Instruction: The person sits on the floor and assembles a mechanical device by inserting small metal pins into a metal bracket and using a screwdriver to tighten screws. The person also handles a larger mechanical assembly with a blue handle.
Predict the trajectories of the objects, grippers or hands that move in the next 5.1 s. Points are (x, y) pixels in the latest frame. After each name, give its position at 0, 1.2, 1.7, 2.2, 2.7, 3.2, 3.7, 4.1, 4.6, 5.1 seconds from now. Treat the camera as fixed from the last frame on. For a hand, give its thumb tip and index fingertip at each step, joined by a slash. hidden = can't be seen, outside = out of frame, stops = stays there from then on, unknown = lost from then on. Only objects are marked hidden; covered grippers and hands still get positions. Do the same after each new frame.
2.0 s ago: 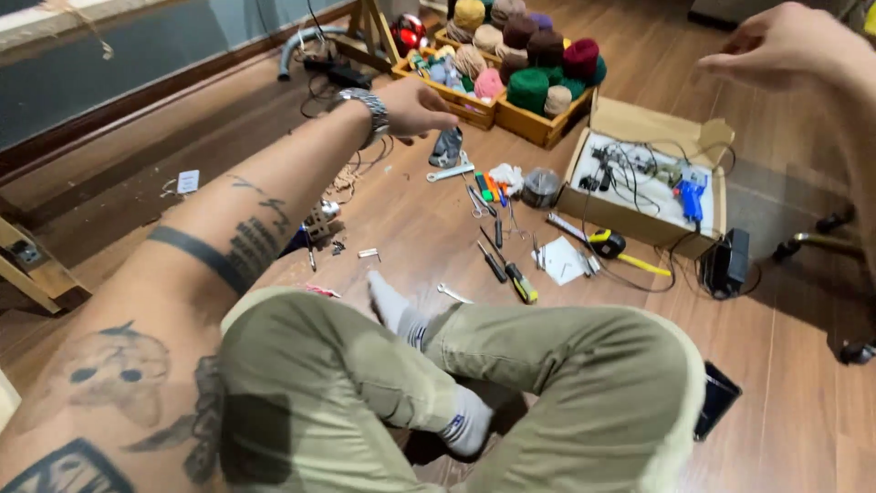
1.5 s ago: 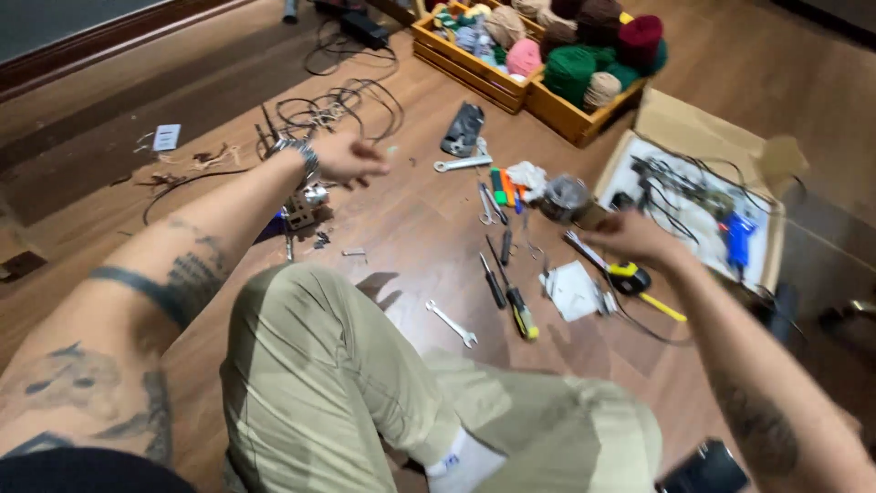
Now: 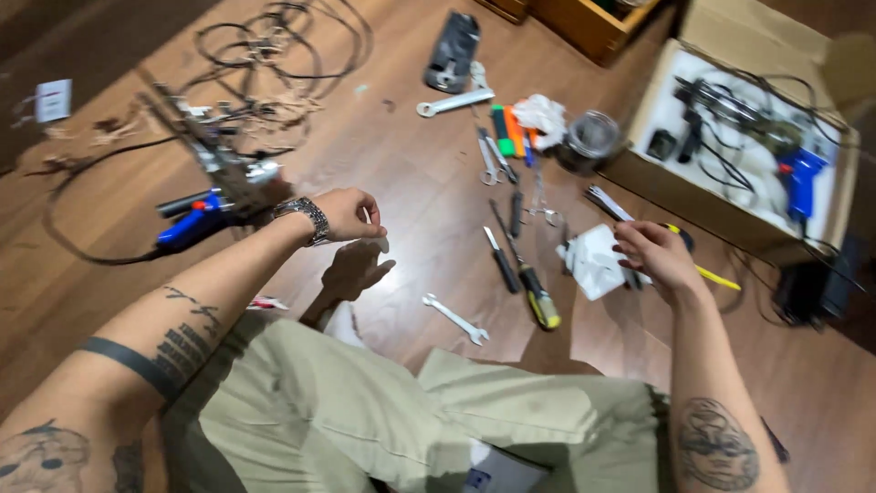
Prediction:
silver metal bracket block: (568, 255) (586, 251) (494, 266) (506, 256) (504, 258) (507, 264) (509, 283) stops
short flat metal strip: hidden hidden hidden (574, 247) (571, 249) (578, 228) (545, 249) (544, 251) (546, 254) (538, 253)
left hand: (380, 235)/(373, 230) (506, 258)/(495, 249) (508, 264)/(499, 256) (502, 248)/(514, 239) (504, 253)/(511, 244) (508, 251)/(517, 245) (517, 260)/(529, 258) (518, 257)/(531, 258) (522, 266)/(530, 258) (519, 275)/(525, 265)
right hand: (613, 226)/(618, 229) (582, 269)/(595, 247) (562, 255)/(572, 247) (561, 269)/(574, 262) (563, 269)/(566, 273) (567, 234)/(571, 219) (566, 235)/(565, 224) (566, 239)/(564, 228) (564, 244)/(565, 220) (555, 254)/(551, 224)

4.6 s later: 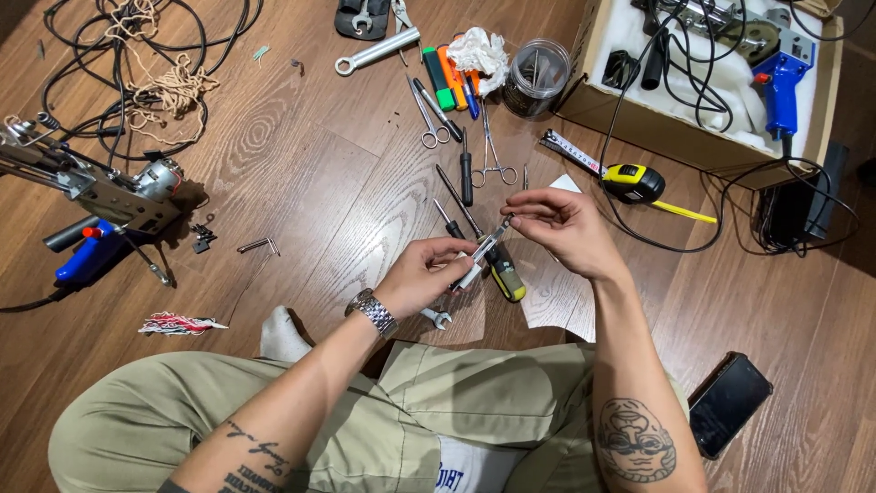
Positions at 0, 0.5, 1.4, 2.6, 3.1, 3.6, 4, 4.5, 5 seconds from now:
left hand: (465, 256)/(475, 243) (464, 267)/(471, 252) (470, 269)/(470, 258) (473, 254)/(466, 247) (476, 274)/(485, 261) (471, 260)/(470, 252) (470, 258)/(469, 254) (473, 260)/(472, 254) (452, 263)/(476, 255)
right hand: (509, 225)/(507, 196) (499, 240)/(492, 203) (494, 242)/(486, 220) (500, 252)/(498, 220) (515, 240)/(507, 218) (504, 223)/(505, 205) (506, 226)/(499, 202) (500, 233)/(497, 209) (500, 233)/(499, 210)

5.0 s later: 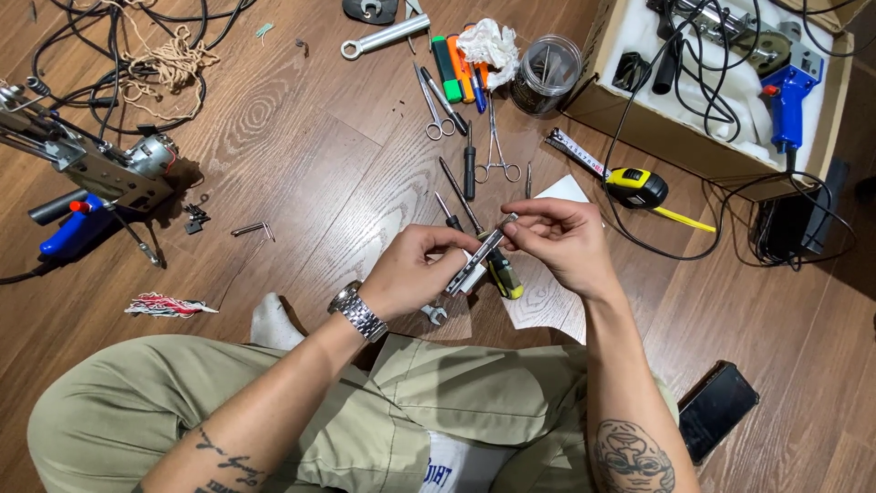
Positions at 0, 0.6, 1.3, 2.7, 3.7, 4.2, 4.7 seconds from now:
silver metal bracket block: (468, 274) (470, 273) (468, 267) (433, 247) (376, 234) (397, 255) (410, 268)
short flat metal strip: (491, 240) (492, 239) (490, 245) (444, 210) (384, 188) (413, 214) (432, 233)
left hand: (456, 259)/(480, 252) (464, 257)/(481, 249) (470, 275)/(479, 256) (435, 248)/(437, 226) (374, 242)/(376, 211) (400, 264)/(404, 230) (410, 277)/(411, 238)
right hand: (505, 231)/(505, 208) (506, 231)/(503, 200) (502, 241)/(500, 213) (545, 217)/(552, 209) (545, 222)/(545, 217) (430, 245)/(434, 223) (434, 253)/(435, 235)

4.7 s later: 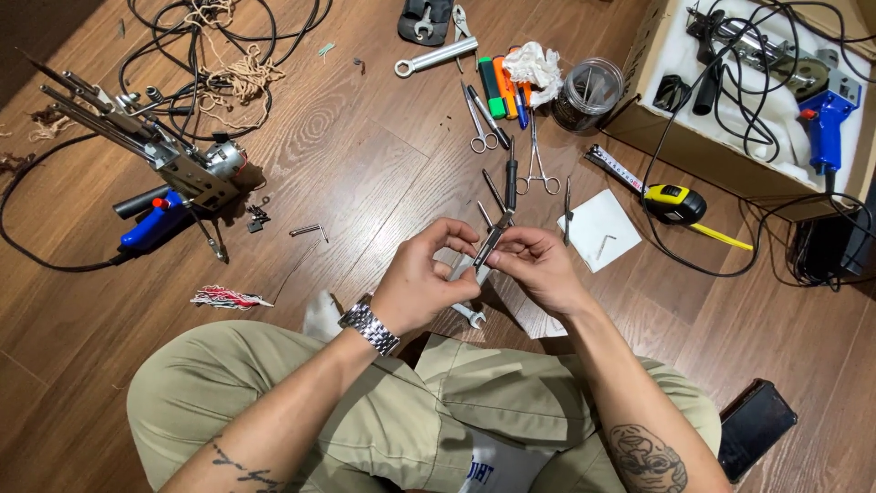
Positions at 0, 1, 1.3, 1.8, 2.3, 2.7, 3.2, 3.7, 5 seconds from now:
silver metal bracket block: (472, 268) (478, 277) (478, 275) (477, 274) (477, 273) (473, 270) (470, 269) (451, 258) (453, 258)
short flat metal strip: (494, 237) (502, 248) (501, 245) (499, 243) (498, 244) (491, 239) (478, 230) (455, 213) (452, 214)
left hand: (472, 276)/(474, 241) (481, 286)/(490, 251) (477, 286)/(496, 241) (476, 286)/(496, 240) (474, 285)/(495, 239) (468, 282)/(487, 235) (470, 268)/(480, 229) (453, 257)/(459, 216) (447, 258)/(453, 221)
right hand: (488, 257)/(489, 240) (480, 267)/(473, 256) (491, 265)/(473, 239) (487, 266)/(477, 256) (491, 265)/(473, 239) (487, 260)/(468, 241) (503, 246)/(496, 235) (607, 194)/(601, 185) (559, 229)/(573, 223)

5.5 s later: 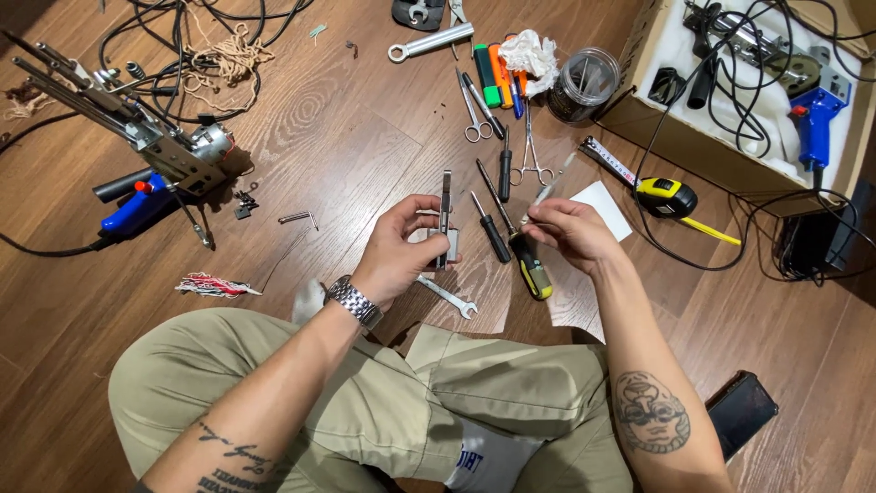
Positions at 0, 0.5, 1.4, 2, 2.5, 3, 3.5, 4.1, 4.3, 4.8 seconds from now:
long pointed metal scissor blade: (546, 192) (528, 197) (512, 210) (509, 219) (511, 218) (514, 212) (514, 209) (521, 207) stops
right hand: (528, 212)/(531, 209) (502, 227)/(503, 226) (509, 227)/(504, 230) (511, 225)/(506, 233) (510, 227)/(505, 235) (504, 228)/(498, 235) (493, 228)/(498, 230) (491, 230)/(495, 231) stops

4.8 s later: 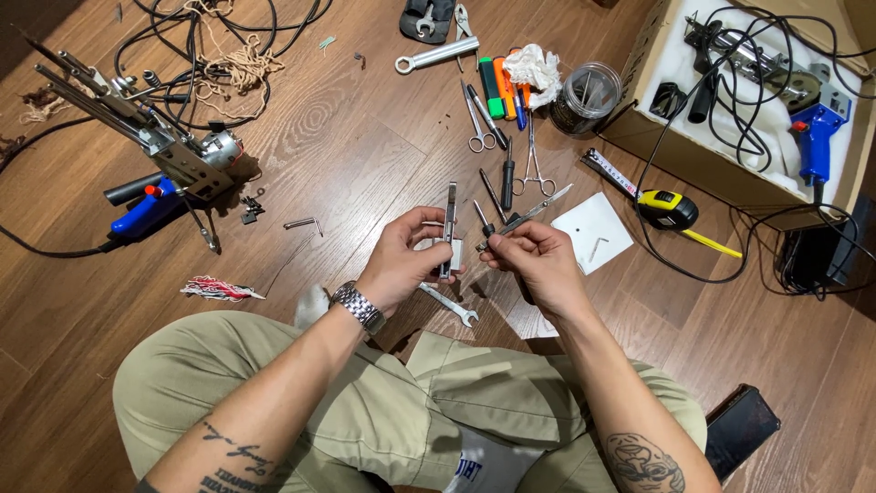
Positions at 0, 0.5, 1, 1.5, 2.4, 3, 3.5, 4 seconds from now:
long pointed metal scissor blade: (524, 216) (526, 216) (527, 215) (529, 216) (528, 222) (525, 219) (503, 211) (502, 210)

